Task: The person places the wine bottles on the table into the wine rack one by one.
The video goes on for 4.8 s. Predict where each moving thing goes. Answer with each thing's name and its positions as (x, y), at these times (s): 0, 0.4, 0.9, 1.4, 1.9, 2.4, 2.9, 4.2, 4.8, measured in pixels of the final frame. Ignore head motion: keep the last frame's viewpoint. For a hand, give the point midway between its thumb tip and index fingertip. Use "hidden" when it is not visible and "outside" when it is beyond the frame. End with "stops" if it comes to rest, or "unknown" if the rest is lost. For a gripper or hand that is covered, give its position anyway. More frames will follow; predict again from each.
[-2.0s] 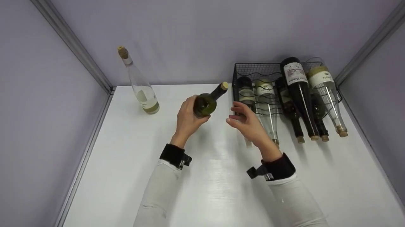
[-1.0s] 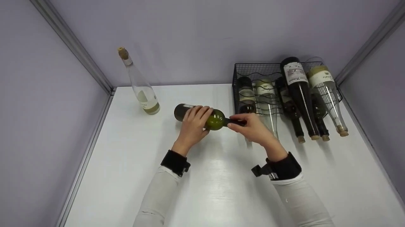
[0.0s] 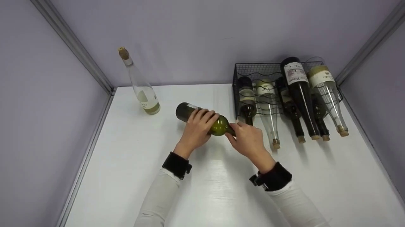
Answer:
dark green wine bottle with cream label: (209, 121) (210, 119) (216, 117) (225, 111) (235, 105) (251, 100) (265, 97) (275, 92) (276, 92)
left hand: (215, 121) (217, 121) (217, 121) (221, 124) (232, 124) (243, 125) (248, 127) unknown
right hand: (228, 129) (229, 130) (233, 130) (242, 126) (250, 123) (265, 119) (276, 114) (283, 108) (280, 106)

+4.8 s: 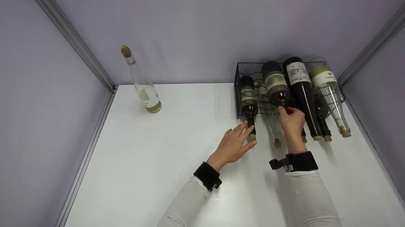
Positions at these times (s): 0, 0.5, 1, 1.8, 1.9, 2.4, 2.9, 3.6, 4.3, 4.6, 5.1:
right hand: (282, 106) (281, 105) (281, 105) (284, 103) (284, 104) (278, 106) (258, 113) (232, 122) (223, 123) unknown

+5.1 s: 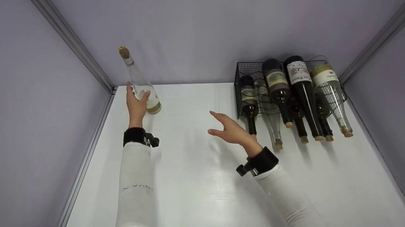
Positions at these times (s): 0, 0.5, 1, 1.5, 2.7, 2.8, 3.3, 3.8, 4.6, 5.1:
clear glass wine bottle with white and gold label: (142, 85) (143, 86) (147, 87) (155, 89) (188, 105) (189, 105) (190, 107) (192, 107) (196, 107) (202, 105)
left hand: (140, 86) (142, 83) (147, 83) (157, 86) (190, 104) (191, 105) (197, 109) (203, 111) (205, 113) (212, 114)
right hand: (210, 120) (207, 122) (209, 123) (209, 123) (215, 110) (215, 111) (211, 118) (212, 121) (217, 121) (221, 121)

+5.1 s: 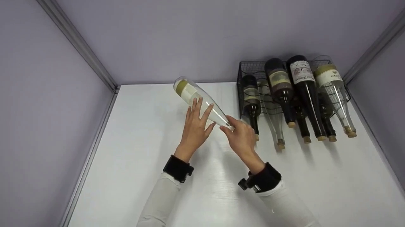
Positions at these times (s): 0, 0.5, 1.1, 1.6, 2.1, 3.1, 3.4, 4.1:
clear glass wine bottle with white and gold label: (204, 105) (211, 102) (229, 94) (243, 90) (253, 88) (257, 90) stops
left hand: (214, 113) (209, 110) (222, 114) (231, 118) unknown
right hand: (223, 121) (230, 121) (244, 116) (256, 111) (265, 109) (265, 108) (264, 108) (262, 111)

